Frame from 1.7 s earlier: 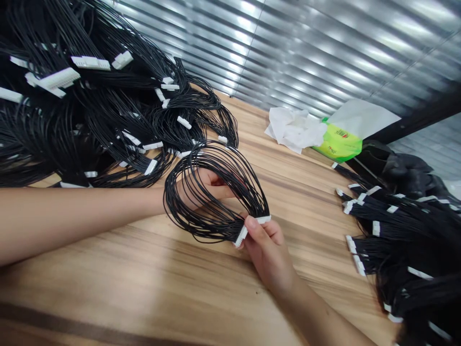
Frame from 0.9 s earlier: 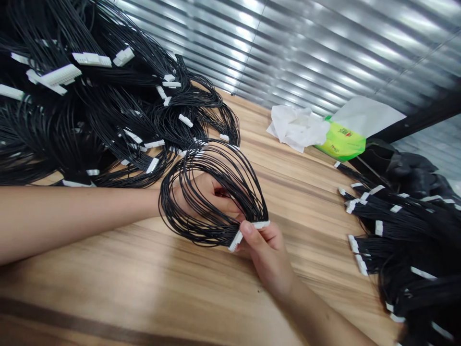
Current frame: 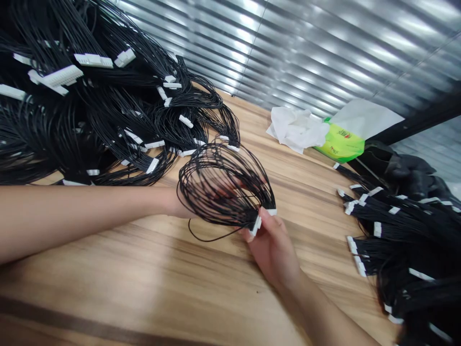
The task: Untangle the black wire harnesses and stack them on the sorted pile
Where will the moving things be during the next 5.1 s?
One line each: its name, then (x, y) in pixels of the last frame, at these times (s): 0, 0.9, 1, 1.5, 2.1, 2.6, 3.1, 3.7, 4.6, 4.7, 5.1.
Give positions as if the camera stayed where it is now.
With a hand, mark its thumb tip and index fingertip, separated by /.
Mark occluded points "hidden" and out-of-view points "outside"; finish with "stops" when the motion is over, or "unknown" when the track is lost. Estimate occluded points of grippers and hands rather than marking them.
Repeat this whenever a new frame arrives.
black wire harness with white connectors: (227, 189) (207, 199) (207, 199) (205, 197) (202, 206) (247, 181) (245, 185) (244, 193) (237, 203) (236, 203) (240, 198)
left hand: (246, 198)/(261, 194) (244, 209)/(237, 191) (243, 208)/(235, 191) (248, 202)/(234, 188) (253, 198)/(234, 189) (241, 170)/(254, 174) (249, 221)/(261, 198) (244, 214)/(254, 203) (233, 201)/(258, 201) (234, 202)/(257, 200) (232, 194)/(265, 197)
right hand: (259, 209)/(254, 229) (243, 217)/(236, 227) (243, 214)/(237, 229) (248, 207)/(242, 225) (247, 211)/(238, 219) (284, 195)/(278, 206) (269, 201)/(260, 211) (262, 209)/(257, 216) (254, 226)/(233, 247) (247, 221)/(235, 247) (255, 222)/(235, 249)

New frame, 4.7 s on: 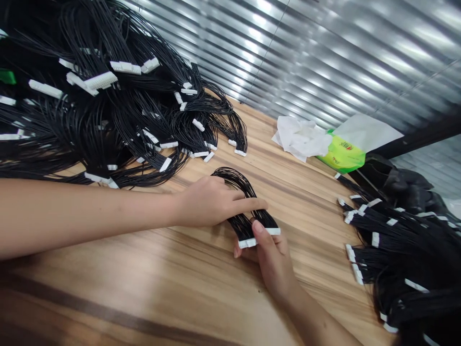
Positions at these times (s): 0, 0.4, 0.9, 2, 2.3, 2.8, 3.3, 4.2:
black wire harness with white connectors: (243, 204) (248, 199) (246, 202) (278, 198) (277, 198) (279, 198) (279, 199) (285, 216)
left hand: (241, 203)/(263, 203) (239, 195)/(271, 199) (237, 195)/(265, 200) (252, 222)/(256, 220) (252, 222)/(257, 218) (253, 211)/(255, 211) (255, 207)/(249, 207) (255, 220)/(257, 221)
right hand: (254, 221)/(241, 245) (262, 222)/(241, 246) (255, 223)/(237, 254) (281, 232)/(265, 241) (284, 227)/(268, 236) (284, 222)/(269, 238) (282, 223)/(267, 242) (302, 263)/(265, 290)

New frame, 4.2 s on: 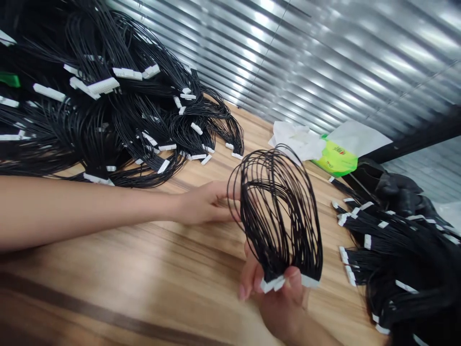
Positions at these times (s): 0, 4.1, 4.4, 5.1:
black wire harness with white connectors: (277, 216) (217, 227) (264, 212) (278, 200)
right hand: (292, 260)/(257, 289) (234, 274)/(207, 313) (282, 243)/(257, 260) (290, 227)/(266, 240)

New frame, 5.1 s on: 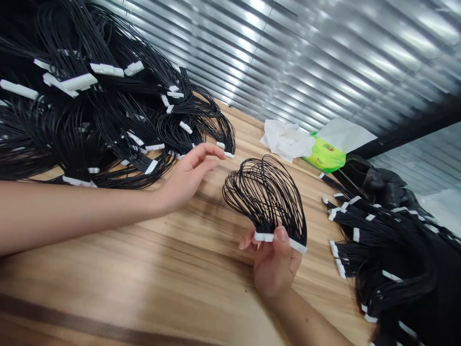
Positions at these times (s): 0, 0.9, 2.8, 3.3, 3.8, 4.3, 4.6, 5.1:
black wire harness with white connectors: (267, 198) (264, 197) (222, 243) (271, 201) (258, 205) (266, 205) (265, 204) (259, 221)
left hand: (219, 159)/(223, 154) (239, 209)/(232, 208) (229, 186)/(234, 184) (231, 177)/(229, 173) (239, 222)/(241, 212) (241, 213)/(235, 211) (236, 223)/(215, 217) (236, 212)/(225, 210)
right hand: (278, 224)/(255, 239) (271, 223)/(252, 241) (267, 283)/(237, 314) (301, 230)/(268, 262) (271, 222)/(248, 245) (277, 226)/(253, 250) (278, 226)/(254, 245) (280, 270)/(245, 312)

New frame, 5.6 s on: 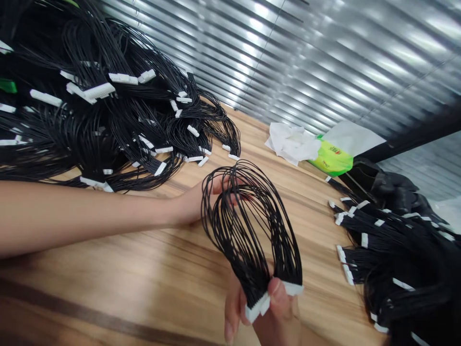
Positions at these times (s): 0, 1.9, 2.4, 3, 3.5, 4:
black wire harness with white connectors: (252, 233) (222, 235) (218, 232) (222, 220) (218, 226) (261, 218)
left hand: (247, 196)/(248, 189) (247, 221)/(247, 226) (246, 235)/(243, 235) (242, 215)/(242, 218) (243, 229)/(242, 227) (239, 181)/(244, 183)
right hand: (273, 277)/(247, 310) (251, 256)/(230, 276) (232, 271)/(223, 283) (243, 250)/(218, 275) (234, 266)/(221, 264) (281, 257)/(258, 248)

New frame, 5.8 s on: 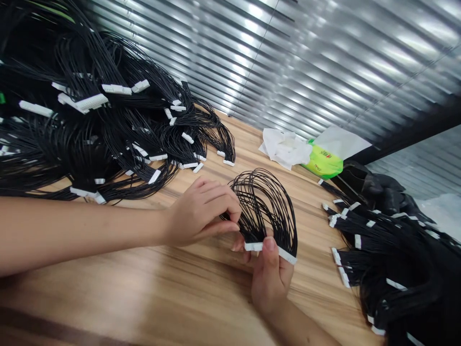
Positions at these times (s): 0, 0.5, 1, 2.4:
black wire harness with white connectors: (264, 210) (278, 209) (261, 217) (269, 210)
left hand: (240, 224)/(231, 219) (237, 209)/(226, 212) (232, 194)/(227, 188) (240, 231)/(238, 223)
right hand: (265, 236)/(251, 235) (299, 238)/(270, 257) (278, 249)/(251, 273) (271, 235)/(255, 240)

